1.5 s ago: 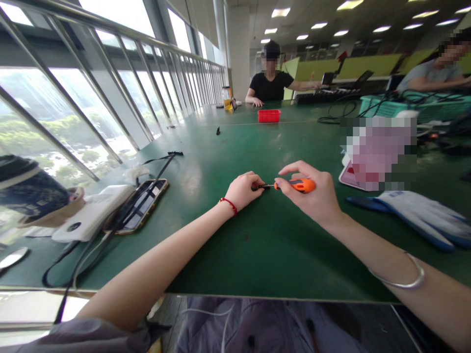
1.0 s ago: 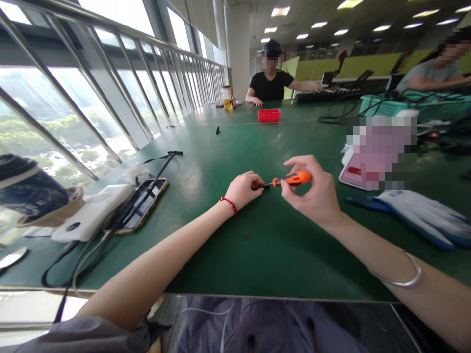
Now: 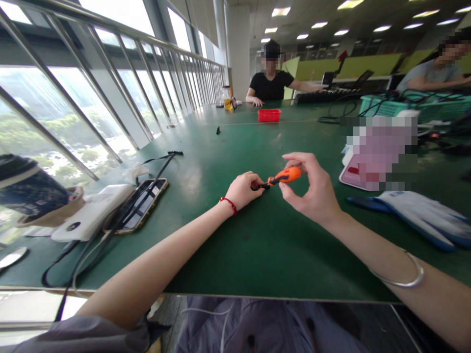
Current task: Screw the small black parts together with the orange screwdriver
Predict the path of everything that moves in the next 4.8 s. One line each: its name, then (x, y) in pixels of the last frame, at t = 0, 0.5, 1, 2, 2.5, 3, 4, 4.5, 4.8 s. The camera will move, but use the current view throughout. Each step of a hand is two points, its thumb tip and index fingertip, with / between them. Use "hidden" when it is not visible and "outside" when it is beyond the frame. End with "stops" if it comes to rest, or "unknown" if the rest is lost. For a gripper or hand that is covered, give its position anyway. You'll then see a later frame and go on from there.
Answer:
orange and black screwdriver: (284, 176) (321, 165) (281, 182) (281, 182) (282, 183) (292, 173) (288, 177) stops
small black plastic part: (261, 186) (262, 186) (267, 186) (268, 186) (271, 189) (272, 191) (196, 169) stops
left hand: (262, 190)/(262, 190) (263, 190)/(264, 188) (269, 190)/(269, 188) (269, 188)/(268, 187) (268, 187)/(268, 186) (272, 195)/(270, 195) (194, 163)/(190, 163) (194, 166)/(191, 167) (194, 167)/(192, 168)
right hand: (283, 185)/(283, 161) (317, 157)/(307, 164) (277, 188)/(273, 185) (275, 189)/(272, 186) (276, 188)/(273, 185) (285, 174)/(282, 176) (284, 179)/(279, 182) stops

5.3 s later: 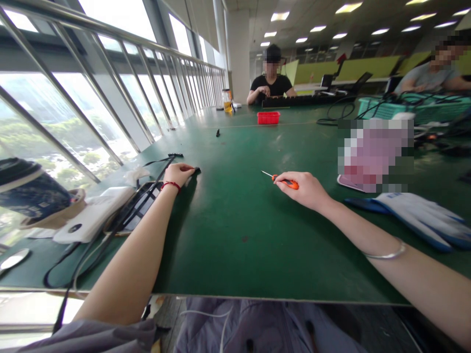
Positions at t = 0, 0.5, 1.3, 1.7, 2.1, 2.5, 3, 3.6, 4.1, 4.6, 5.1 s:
orange and black screwdriver: (283, 180) (283, 181) (280, 180) (296, 177) (305, 182) (302, 184) (297, 185) (294, 190) (297, 188) (293, 191) (290, 192)
small black plastic part: (196, 171) (226, 175) (263, 192) stops
left hand: (194, 171)/(193, 170) (227, 177)/(227, 177) (264, 196)/(266, 194) stops
right hand: (279, 184)/(275, 186) (278, 185)/(274, 186) (277, 189)/(272, 182) (290, 175)/(286, 172) (300, 172)/(301, 185) (296, 175)/(297, 187) (292, 177)/(295, 187) (287, 186)/(290, 193) (289, 185)/(293, 192) (285, 188)/(289, 195) (283, 190)/(286, 195)

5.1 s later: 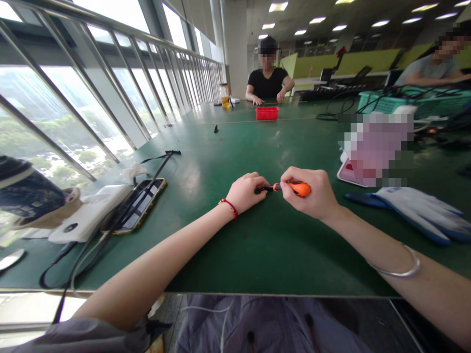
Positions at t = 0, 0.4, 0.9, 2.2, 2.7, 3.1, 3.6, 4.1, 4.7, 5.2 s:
orange and black screwdriver: (290, 188) (293, 186) (299, 185) (301, 186) (297, 182) (292, 176) (290, 175) (283, 159) (287, 156) (286, 162)
small black plastic part: (263, 189) (263, 189) (263, 189) (259, 187) (258, 186) (254, 182) (253, 181) (249, 171) (253, 165) (252, 167)
left hand: (266, 191)/(268, 190) (265, 192)/(268, 190) (264, 192)/(268, 190) (261, 190)/(266, 187) (261, 190)/(266, 187) (259, 187)/(264, 183) (257, 184)/(261, 181) (253, 174)/(257, 171) (256, 167)/(260, 164) (256, 169)/(261, 166)
right hand: (283, 186)/(285, 191) (286, 182)/(289, 188) (293, 180)/(294, 189) (295, 179)/(294, 188) (287, 175)/(293, 185) (288, 177)/(292, 167) (284, 176)/(290, 167) (284, 162)/(288, 153) (289, 153)/(287, 151) (283, 159)/(283, 159)

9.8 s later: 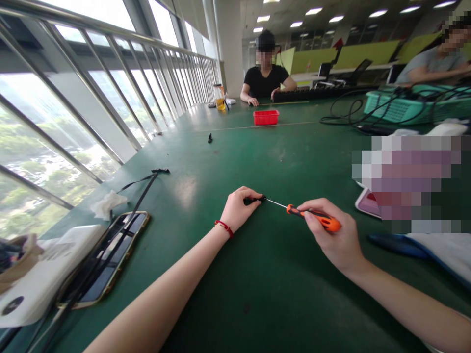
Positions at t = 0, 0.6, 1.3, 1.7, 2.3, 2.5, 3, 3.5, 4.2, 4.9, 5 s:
left hand: (258, 202)/(263, 199) (258, 204)/(265, 198) (259, 202)/(266, 198) (254, 196)/(259, 194) (250, 194)/(258, 194) (249, 193)/(258, 194) (250, 194)/(258, 196) (248, 195)/(258, 197) (248, 196)/(257, 197) (255, 200)/(258, 198) (256, 201)/(258, 199)

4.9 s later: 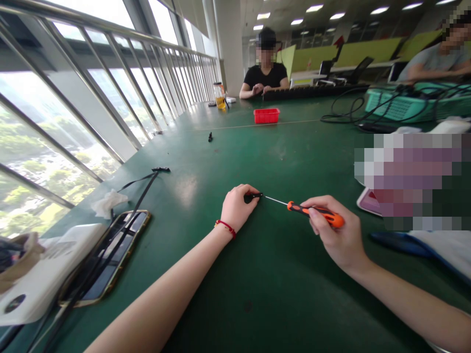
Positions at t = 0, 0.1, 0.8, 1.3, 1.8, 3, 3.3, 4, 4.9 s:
right hand: (309, 209)/(303, 210) (308, 209)/(303, 210) (307, 209)/(301, 210) (305, 210)/(304, 203) (305, 211)/(309, 201) (315, 206)/(307, 199) (312, 212)/(314, 195) (308, 212)/(306, 203) (307, 214)/(309, 201)

